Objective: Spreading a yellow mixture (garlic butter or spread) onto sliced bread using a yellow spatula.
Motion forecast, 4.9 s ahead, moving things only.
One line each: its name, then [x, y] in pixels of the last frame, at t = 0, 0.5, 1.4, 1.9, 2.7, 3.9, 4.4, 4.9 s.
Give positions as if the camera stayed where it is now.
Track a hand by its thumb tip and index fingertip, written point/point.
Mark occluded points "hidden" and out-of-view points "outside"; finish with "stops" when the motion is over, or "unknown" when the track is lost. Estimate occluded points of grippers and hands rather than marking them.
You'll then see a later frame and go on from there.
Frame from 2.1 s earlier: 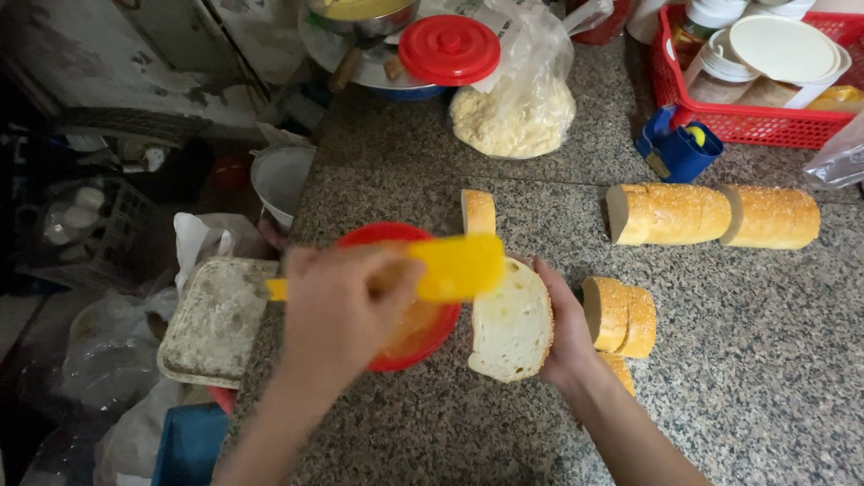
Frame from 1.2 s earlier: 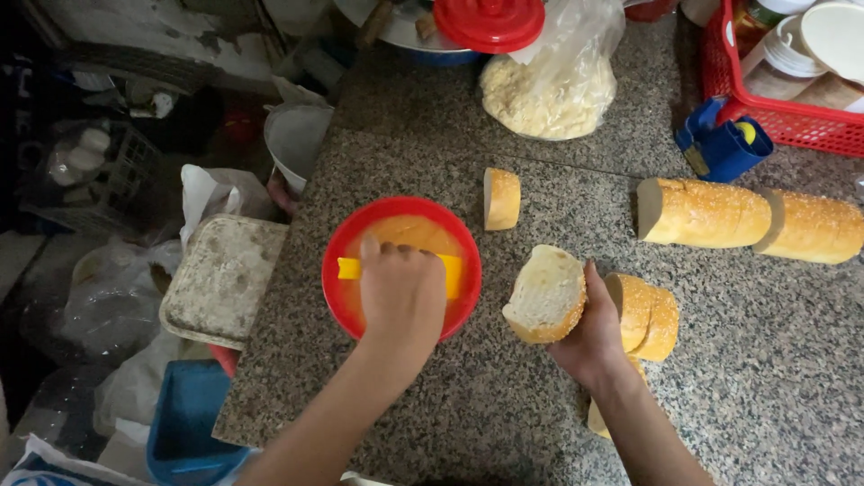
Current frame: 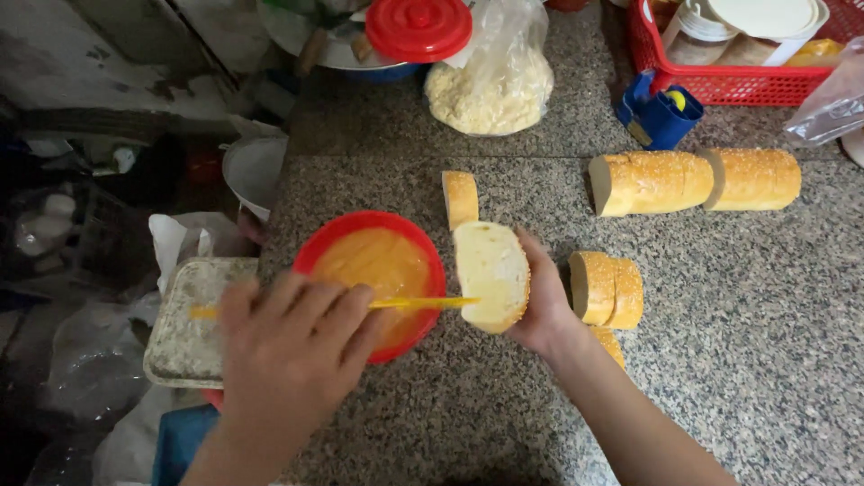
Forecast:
yellow spatula: [391, 304] [461, 329] [401, 327] [450, 322] [467, 364] [421, 275] [384, 235] [345, 252]
sesame bread slice: [491, 275] [486, 316] [530, 287] [664, 320] [640, 371] [636, 361] stops
sesame bread slice: [612, 185] [612, 185] [612, 185] [612, 185] [612, 185] [612, 176] [569, 170] [541, 180]
left hand: [371, 309]/[358, 291] [462, 321]/[436, 298] [392, 322]/[371, 328] [444, 322]/[417, 322] [464, 370]/[441, 378] [418, 288]/[396, 281] [382, 243]/[367, 240] [342, 261]/[322, 263]
right hand: [523, 233]/[476, 239] [478, 263]/[451, 292] [556, 230]/[505, 251] [721, 290]/[669, 274] [662, 340]/[646, 331] [620, 198]/[651, 181] [546, 164]/[601, 145] [535, 158]/[572, 133]

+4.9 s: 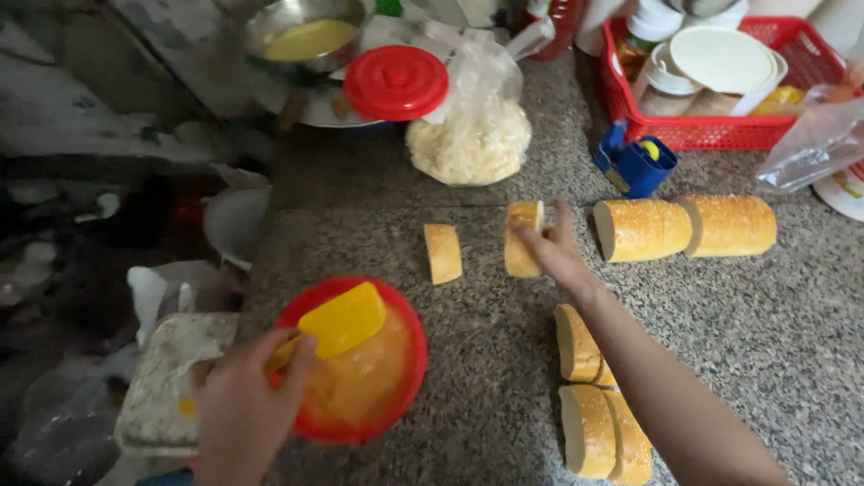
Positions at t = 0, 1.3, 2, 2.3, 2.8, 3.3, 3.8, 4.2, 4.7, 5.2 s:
yellow spatula: [313, 335] [343, 360] [388, 356] [340, 378] [355, 354] [312, 362] [359, 355] [359, 362] [342, 360] [354, 400]
sesame bread slice: [524, 238] [476, 355] [455, 367] [470, 359] [477, 374] [494, 358] [483, 348] [478, 351] [472, 337] [481, 330]
left hand: [308, 348]/[288, 347] [326, 353]/[320, 370] [364, 381]/[361, 354] [320, 385]/[310, 370] [351, 352]/[334, 353] [302, 358]/[290, 371] [339, 368]/[324, 379] [328, 367]/[336, 377] [339, 367]/[321, 352] [306, 430]/[326, 391]
right hand: [515, 225]/[552, 196] [499, 317]/[462, 323] [494, 320]/[447, 325] [502, 315]/[458, 317] [499, 319]/[465, 315] [519, 310]/[485, 312] [505, 319]/[464, 321] [504, 322]/[464, 327] [511, 308]/[463, 308] [515, 301]/[471, 301]

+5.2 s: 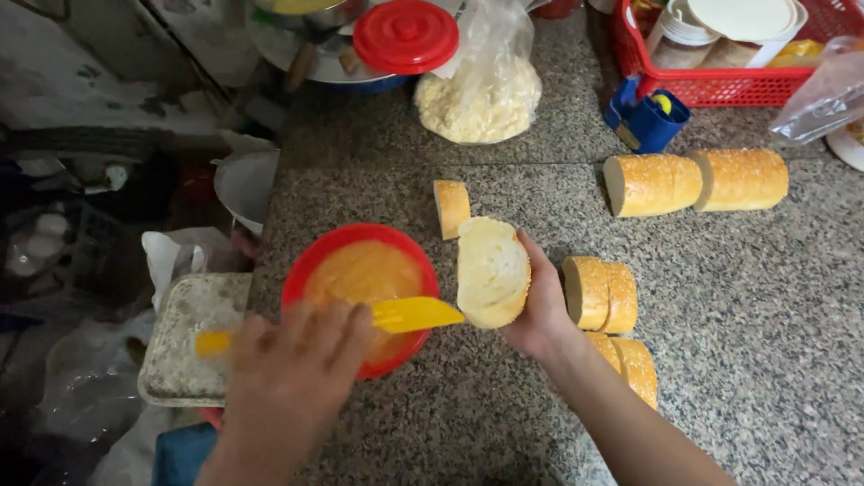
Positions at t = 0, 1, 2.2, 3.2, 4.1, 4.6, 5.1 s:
yellow spatula: [381, 317] [444, 294] [352, 341] [382, 306] [361, 276] [396, 317] [360, 294]
sesame bread slice: [493, 273] [482, 337] [484, 295] [484, 297] [474, 297] [480, 303] [478, 320]
left hand: [338, 345]/[355, 307] [439, 286]/[422, 276] [346, 341]/[326, 344] [361, 303]/[349, 319] [354, 286]/[340, 278] [366, 324]/[373, 304] [357, 298]/[333, 295]
right hand: [526, 236]/[484, 240] [475, 282]/[450, 294] [480, 319]/[523, 264] [503, 262]/[486, 260] [513, 241]/[468, 256] [513, 255]/[467, 259] [504, 260]/[468, 266]

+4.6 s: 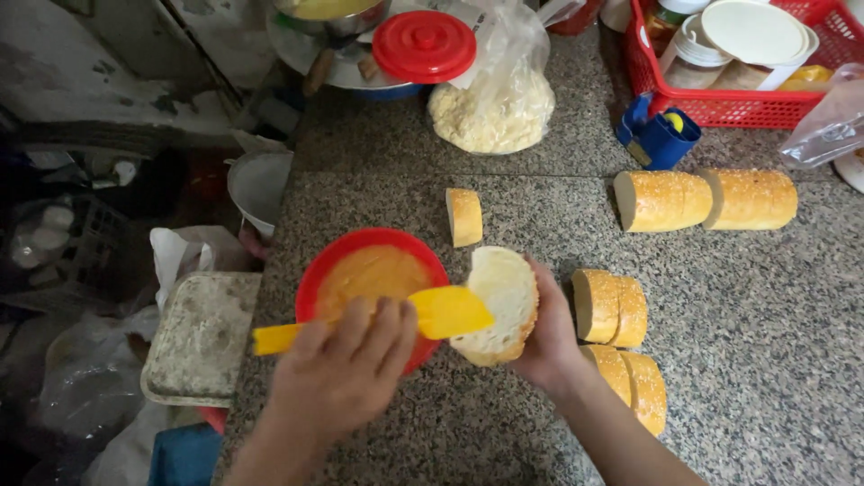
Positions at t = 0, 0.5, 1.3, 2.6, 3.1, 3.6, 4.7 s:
yellow spatula: [419, 316] [384, 292] [387, 287] [383, 294] [422, 329] [432, 275] [434, 307]
sesame bread slice: [498, 306] [497, 323] [497, 322] [502, 301] [512, 283] [480, 334] [541, 329]
left hand: [388, 322]/[398, 301] [382, 295]/[357, 291] [383, 282]/[369, 289] [367, 292]/[359, 297] [401, 347]/[405, 321] [427, 261]/[399, 258] [424, 297]/[413, 283]
right hand: [535, 259]/[486, 262] [525, 264]/[487, 269] [527, 258]/[481, 278] [545, 271]/[500, 272] [551, 254]/[509, 252] [497, 280]/[457, 297] [571, 276]/[525, 294]

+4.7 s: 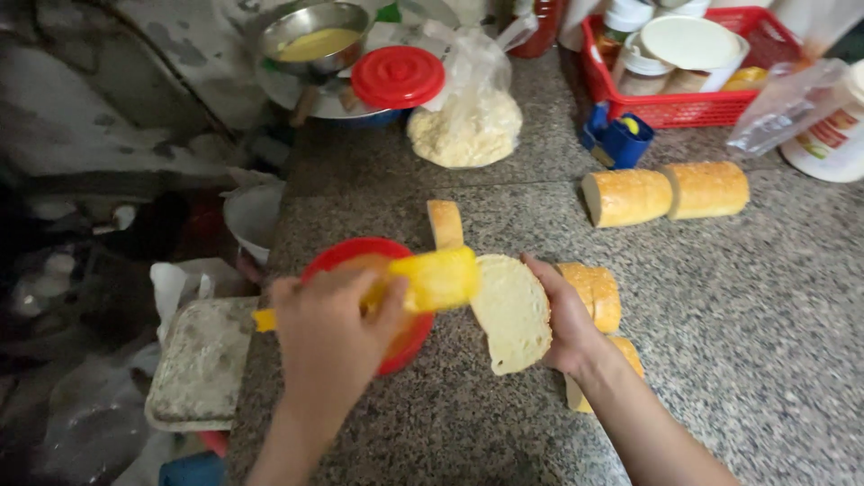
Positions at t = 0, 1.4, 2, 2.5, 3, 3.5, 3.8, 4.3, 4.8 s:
yellow spatula: [405, 286] [467, 312] [449, 293] [426, 285] [389, 300] [273, 330] [291, 310] [307, 306] [368, 314]
sesame bread slice: [512, 312] [627, 292] stops
sesame bread slice: [603, 198] [603, 198] [607, 189] [570, 187] [552, 186] [480, 262] [470, 282] [485, 313] [481, 307]
left hand: [395, 277]/[386, 266] [469, 313]/[441, 325] [450, 295]/[423, 311] [425, 289]/[405, 297] [390, 301]/[367, 319] [258, 348]/[278, 361] [279, 326]/[291, 340] [306, 308]/[285, 320] [352, 306]/[349, 323]
right hand: [532, 260]/[494, 280] [640, 257]/[626, 263] [616, 200]/[631, 185] [565, 188]/[598, 168] [542, 185]/[586, 147] [497, 222]/[467, 236] [480, 241]/[446, 254] [491, 264]/[461, 284] [489, 254]/[457, 276]

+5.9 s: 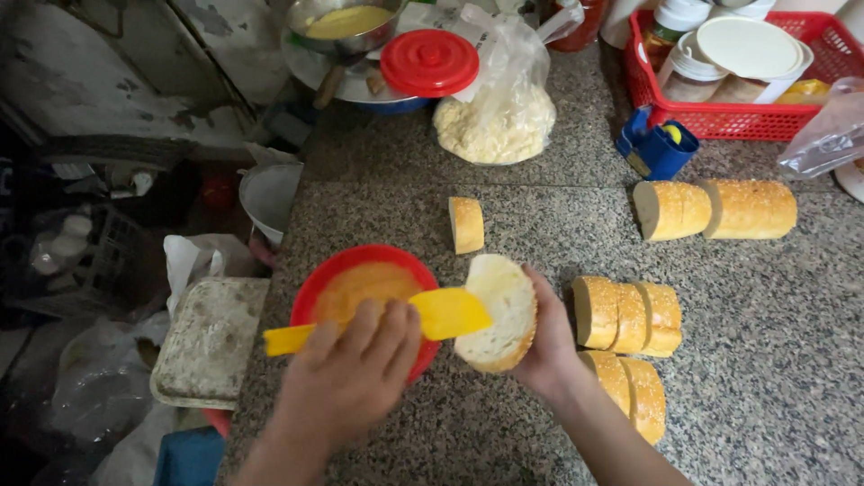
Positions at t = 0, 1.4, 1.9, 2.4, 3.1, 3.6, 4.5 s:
yellow spatula: [416, 317] [365, 286] [339, 317] [386, 320] [415, 305] [424, 349] [445, 300]
sesame bread slice: [498, 313] [493, 329] [503, 329] [501, 327] [486, 303] [482, 317] [488, 356]
left hand: [397, 340]/[405, 306] [361, 283]/[346, 284] [329, 310]/[321, 319] [371, 310]/[356, 327] [403, 311]/[400, 291] [425, 350]/[400, 339] [434, 286]/[426, 283]
right hand: [533, 269]/[484, 272] [515, 267]/[473, 284] [529, 280]/[499, 294] [528, 297]/[492, 298] [527, 269]/[485, 272] [511, 267]/[462, 284] [495, 295]/[467, 321]

